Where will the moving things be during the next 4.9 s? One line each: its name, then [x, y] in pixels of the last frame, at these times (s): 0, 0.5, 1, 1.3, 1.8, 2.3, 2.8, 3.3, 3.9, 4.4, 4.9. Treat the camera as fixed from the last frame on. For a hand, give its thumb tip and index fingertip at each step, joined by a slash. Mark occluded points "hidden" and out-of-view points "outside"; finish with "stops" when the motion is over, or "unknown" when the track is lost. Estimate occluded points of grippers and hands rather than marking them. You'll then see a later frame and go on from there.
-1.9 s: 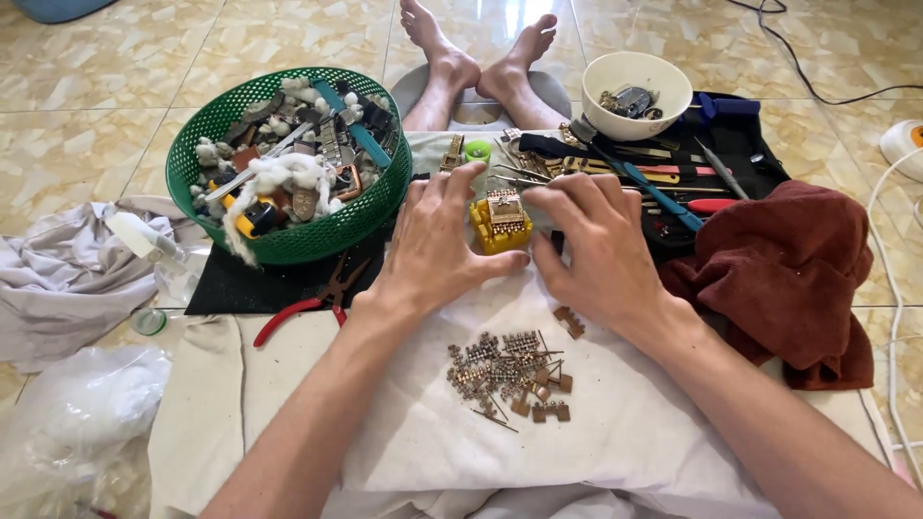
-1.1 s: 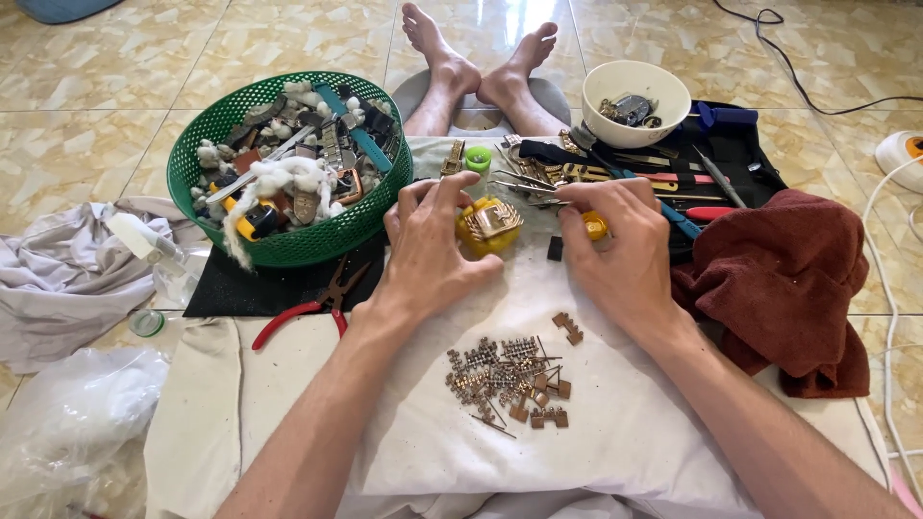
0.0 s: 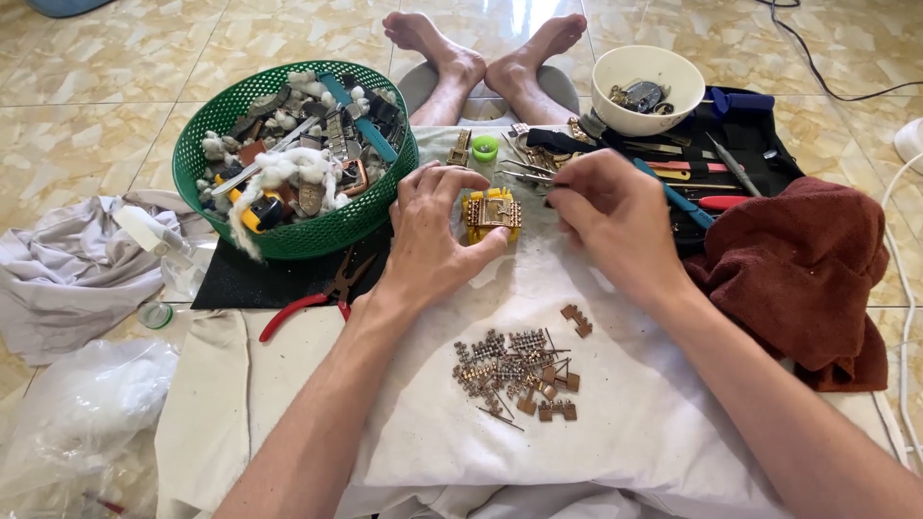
small black pad: [551, 199] [528, 197] [517, 204] [515, 205] [513, 203] [518, 203] [517, 202] [531, 192] stops
left hand: [509, 236]/[487, 184] [505, 236]/[488, 192] [502, 236]/[489, 200] [500, 236]/[489, 200] [499, 237]/[488, 201] [501, 234]/[492, 198] [501, 234]/[492, 197] [459, 193]/[468, 185] [466, 193]/[457, 194] [445, 184]/[447, 166] [435, 203]/[432, 199]
right hand: [559, 199]/[555, 181] [531, 195]/[527, 181] [522, 197]/[515, 190] [519, 201]/[513, 193] [520, 197]/[512, 189] [525, 199]/[516, 189] [524, 198]/[514, 187] [535, 184]/[530, 174] stops

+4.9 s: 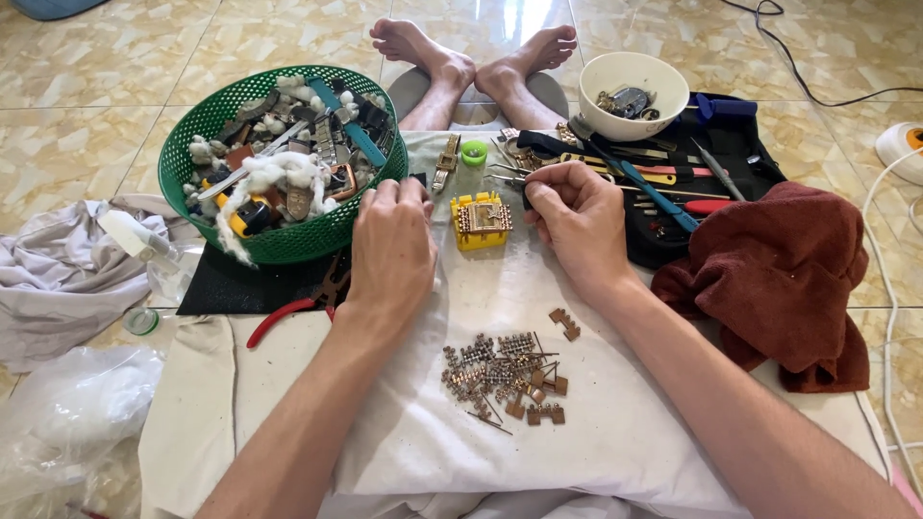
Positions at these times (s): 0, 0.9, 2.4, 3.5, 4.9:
small black pad: [526, 198] [520, 201] [519, 204] [516, 203] [506, 212]
thin metal tweezers: hidden [451, 217] [438, 225] [432, 226] [430, 230]
left hand: [427, 209]/[424, 204] [464, 217]/[466, 207] [456, 219]/[456, 220] [453, 217]/[452, 216] [463, 222]/[451, 225]
right hand: [532, 190]/[527, 181] [527, 192]/[521, 184] [524, 195]/[517, 187] [522, 197]/[513, 187] [508, 209]/[499, 199]

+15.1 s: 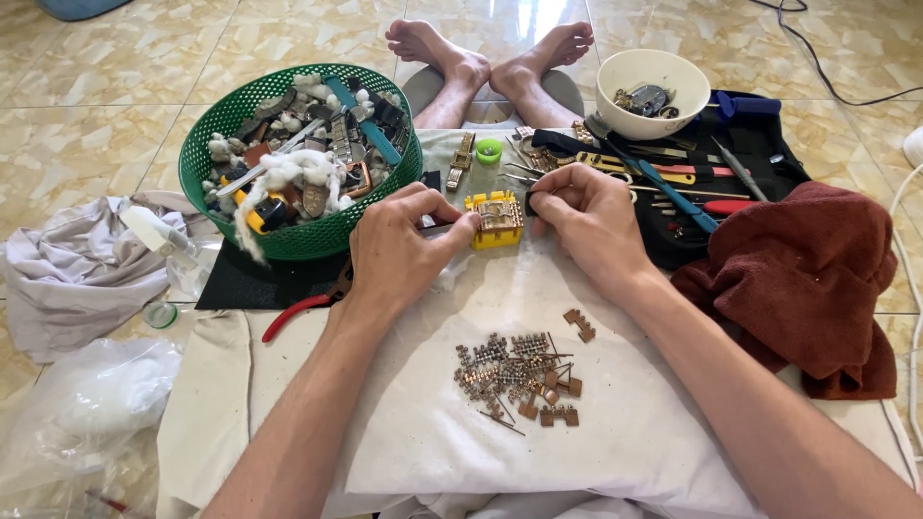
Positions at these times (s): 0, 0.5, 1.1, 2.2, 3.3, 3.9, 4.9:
small black pad: [531, 205] [521, 231] [524, 222] [533, 212] [531, 205] [530, 206] [522, 207]
thin metal tweezers: [438, 229] [422, 220] [427, 225] hidden [451, 210] stops
left hand: [471, 221]/[461, 221] [451, 204]/[448, 202] [451, 210]/[448, 205] [452, 237]/[442, 244] [460, 211]/[471, 199] stops
right hand: [539, 201]/[532, 191] [523, 226]/[513, 217] [527, 216]/[515, 206] [534, 210]/[522, 201] [533, 203]/[522, 194] stops

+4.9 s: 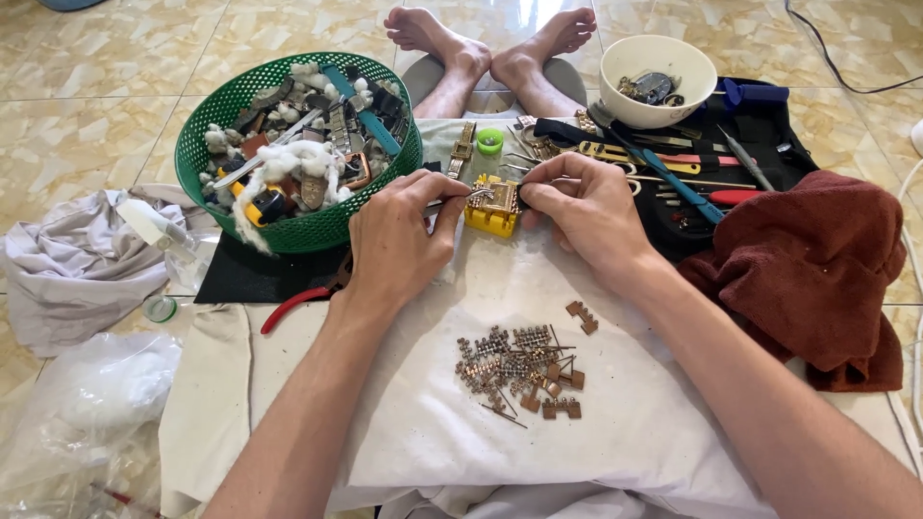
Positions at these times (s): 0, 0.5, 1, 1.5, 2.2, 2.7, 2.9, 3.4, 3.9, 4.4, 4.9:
left hand: [460, 203]/[469, 195] [462, 205]/[468, 199] [463, 208]/[467, 202] [464, 209]/[468, 202] [464, 206]/[468, 203] [460, 208]/[471, 204] [459, 206]/[477, 196] [464, 219]/[477, 202] [458, 217]/[468, 209] stops
right hand: [529, 195]/[525, 182] [523, 193]/[518, 186] [523, 200]/[515, 190] [524, 203]/[515, 194] [526, 209]/[517, 198] [526, 210]/[517, 199] [526, 210]/[516, 198] [531, 208]/[517, 192] [529, 215]/[517, 200] [525, 207]/[517, 195] [522, 214]/[517, 204]

